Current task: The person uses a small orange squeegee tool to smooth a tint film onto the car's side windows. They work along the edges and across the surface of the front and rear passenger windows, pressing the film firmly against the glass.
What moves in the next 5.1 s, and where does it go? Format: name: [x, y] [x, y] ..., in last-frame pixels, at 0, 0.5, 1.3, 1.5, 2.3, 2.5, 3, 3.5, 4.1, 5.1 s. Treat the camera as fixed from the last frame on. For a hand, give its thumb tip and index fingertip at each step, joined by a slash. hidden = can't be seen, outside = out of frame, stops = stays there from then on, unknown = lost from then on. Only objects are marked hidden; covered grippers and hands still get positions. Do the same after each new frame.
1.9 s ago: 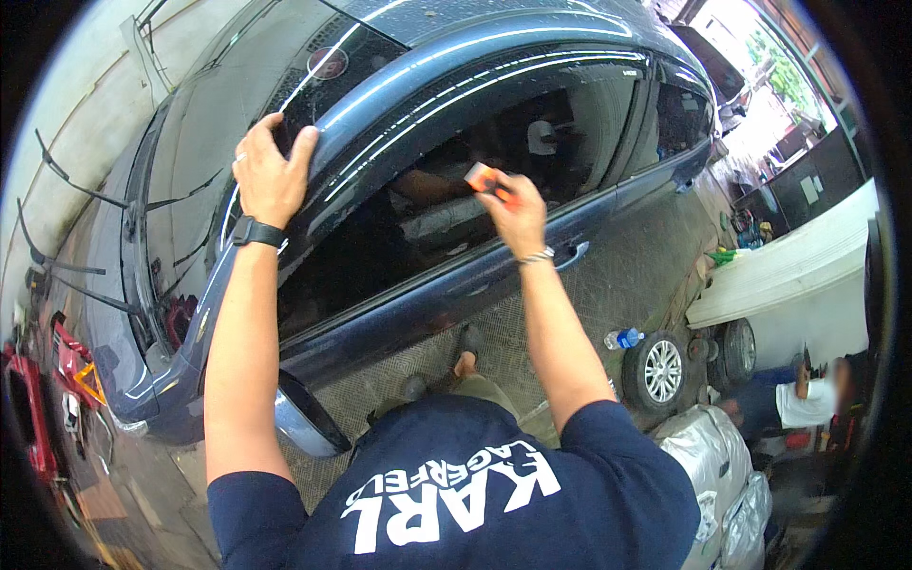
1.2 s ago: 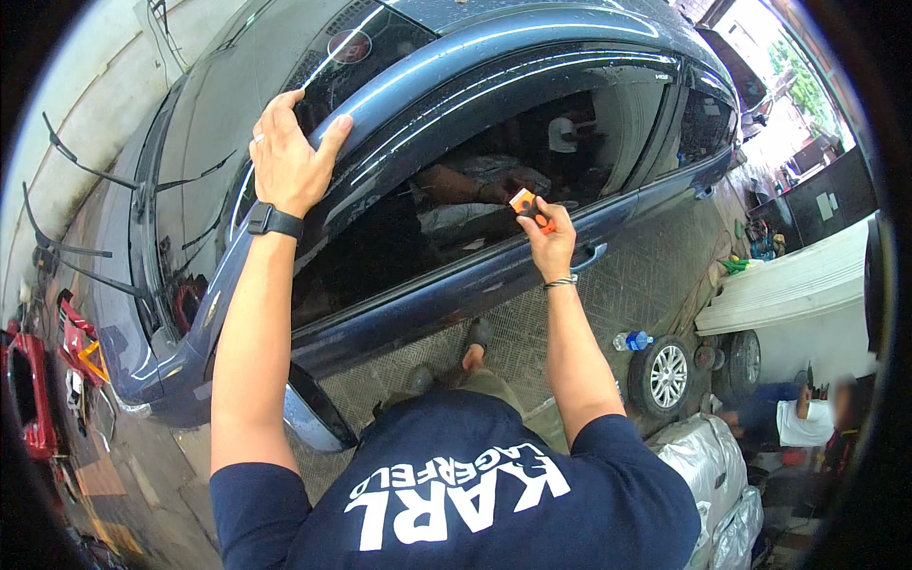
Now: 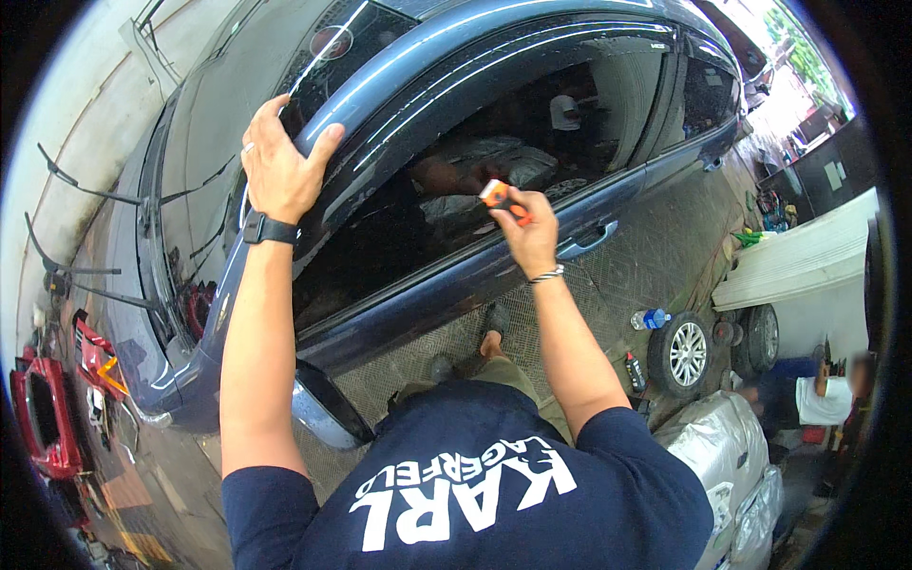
small orange and black scraper: [503, 199] [419, 208] [495, 216] [421, 229] [363, 266] [376, 257] [332, 273] [558, 183] [374, 254] [348, 279]
left hand: [330, 126]/[281, 97] [302, 128]/[263, 107] [327, 129]/[277, 102] [318, 126]/[274, 102] [313, 131]/[271, 108] [297, 133]/[262, 111] [310, 128]/[269, 107] stops
right hand: [493, 212]/[509, 193] [421, 228]/[428, 204] [487, 229]/[500, 207] [418, 246]/[423, 225] [370, 281]/[365, 270] [388, 272]/[382, 259] [346, 284]/[332, 275] [551, 188]/[562, 176] [377, 266]/[382, 263] [355, 293]/[363, 281]

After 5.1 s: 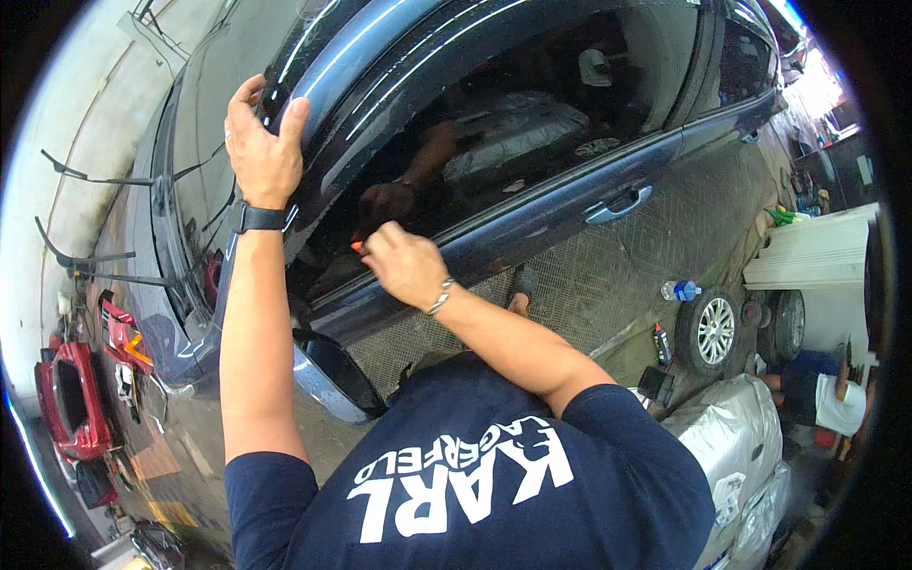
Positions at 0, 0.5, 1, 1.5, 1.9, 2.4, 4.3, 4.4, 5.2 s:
small orange and black scraper: [361, 248] [577, 152] [365, 256] [568, 158] [408, 240] [525, 196] [566, 175] [555, 181] [498, 200]
right hand: [368, 262]/[377, 249] [569, 161]/[582, 148] [372, 270]/[382, 263] [561, 165]/[572, 150] [414, 252]/[419, 239] [516, 201]/[529, 189] [550, 180]/[567, 172] [541, 185]/[558, 177] [490, 208]/[503, 199]

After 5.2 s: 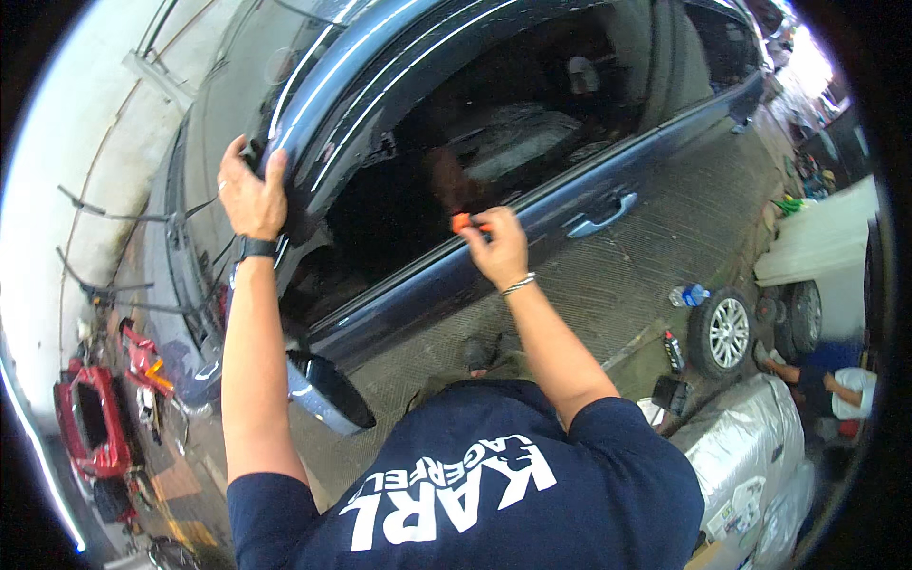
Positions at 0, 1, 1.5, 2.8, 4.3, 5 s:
small orange and black scraper: [469, 224] [359, 258] [352, 247] [345, 282] [321, 317] [385, 285]
left hand: [281, 150]/[240, 138] [237, 228]/[220, 213] [242, 226]/[223, 212] [247, 226]/[224, 212] stops
right hand: [461, 233]/[474, 223] [350, 267]/[363, 257] [339, 257]/[354, 244] [340, 289]/[350, 280] [324, 324]/[328, 315] [382, 292]/[389, 282]

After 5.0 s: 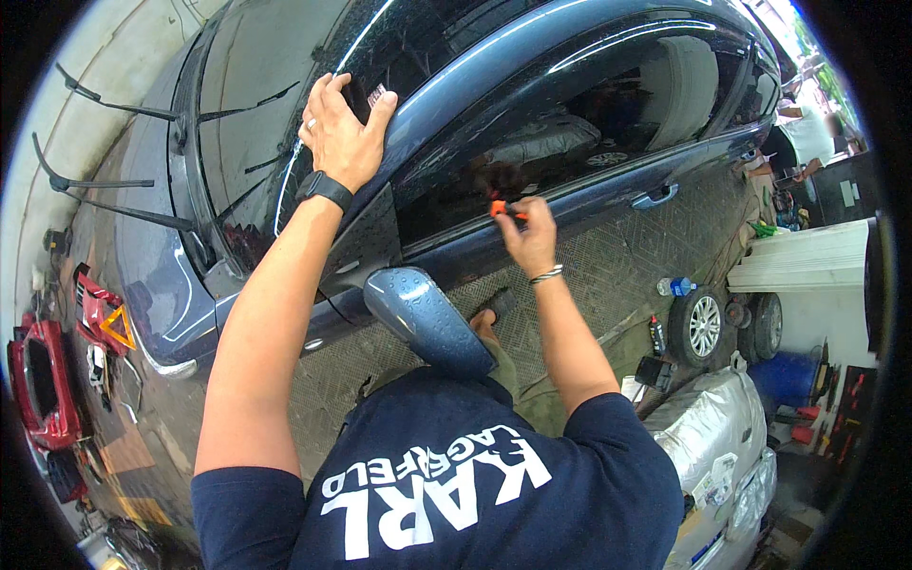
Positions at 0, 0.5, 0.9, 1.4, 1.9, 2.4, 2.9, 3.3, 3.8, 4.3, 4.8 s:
small orange and black scraper: [506, 211] [537, 194] [443, 219] [432, 220] [432, 211] [425, 205] [443, 202] [420, 211] [420, 224] [432, 228] [540, 197]
right hand: [498, 218]/[512, 208] [525, 202]/[540, 195] [447, 229]/[456, 221] [444, 226]/[454, 219] [443, 218]/[454, 211] [432, 212]/[444, 201] [445, 209]/[458, 201] [424, 220]/[435, 209] [426, 234]/[437, 222] [434, 239]/[445, 229] [533, 201]/[547, 195]

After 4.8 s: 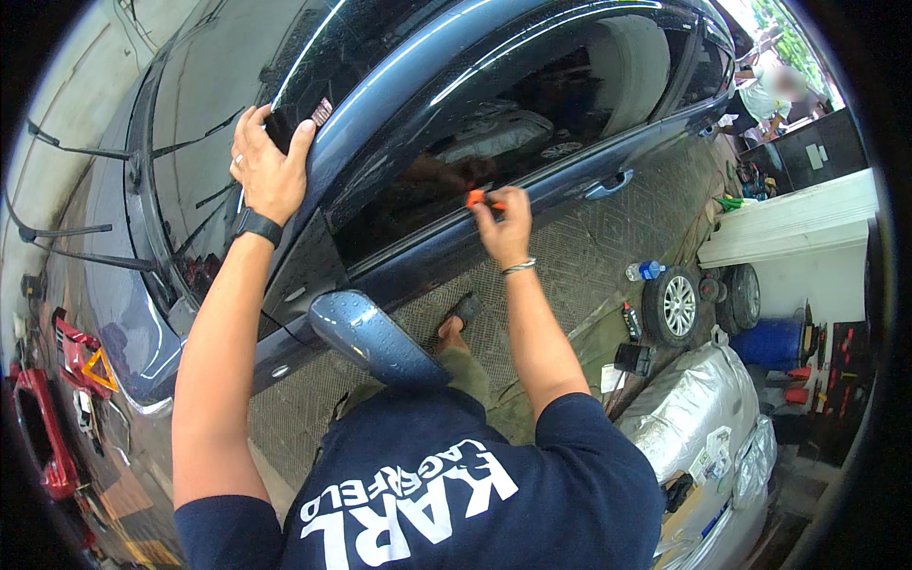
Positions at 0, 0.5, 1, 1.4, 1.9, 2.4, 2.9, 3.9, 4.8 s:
small orange and black scraper: [483, 201] [514, 185] [448, 207] [558, 149] [355, 230] [304, 387] [287, 382] [349, 436] [382, 431]
left hand: [306, 124]/[262, 106] [298, 128]/[256, 110] [294, 131]/[254, 113] [303, 129]/[266, 106] [367, 210]/[379, 186] [294, 370]/[301, 348] [273, 363]/[279, 342] [332, 429]/[326, 399] [372, 419]/[366, 398]
right hand: [476, 206]/[489, 198] [503, 194]/[518, 182] [452, 210]/[465, 199] [558, 155]/[568, 153] [400, 219]/[398, 204] [648, 36]/[671, 45] [474, 116]/[507, 70] [390, 329]/[356, 304] [401, 349]/[366, 317]

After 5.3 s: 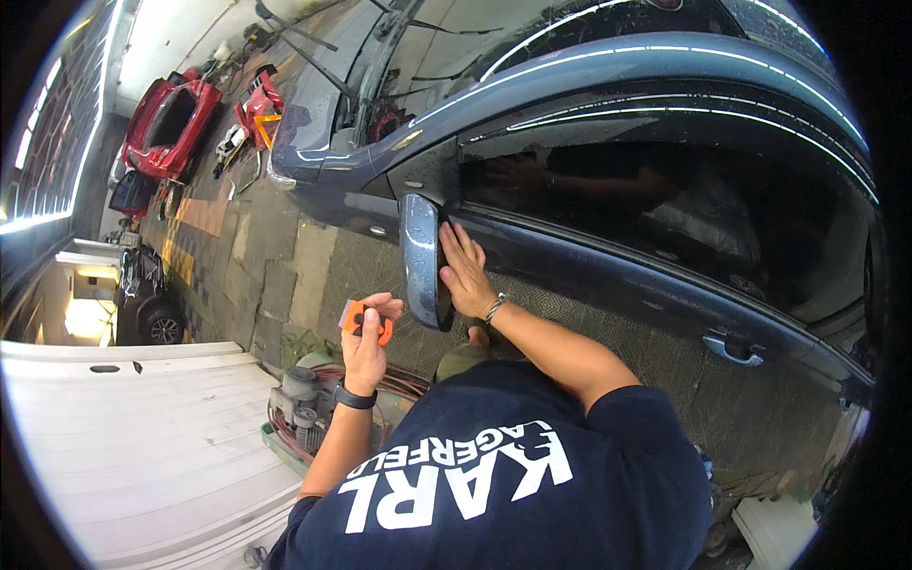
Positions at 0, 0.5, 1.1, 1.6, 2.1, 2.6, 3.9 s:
small orange and black scraper: [366, 322] [372, 332] [363, 287] [481, 382] [640, 405] [740, 388] [839, 254]
left hand: [367, 308]/[385, 297] [377, 318]/[392, 307] [369, 276]/[394, 267] [494, 386]/[511, 390] [661, 407]/[660, 410] [750, 393]/[755, 380] [841, 267]/[834, 253]
right hand: [441, 275]/[445, 233] [444, 310]/[436, 271] [457, 300]/[459, 276] [536, 494]/[529, 498] [571, 472]/[569, 470] [708, 413]/[738, 405] unknown

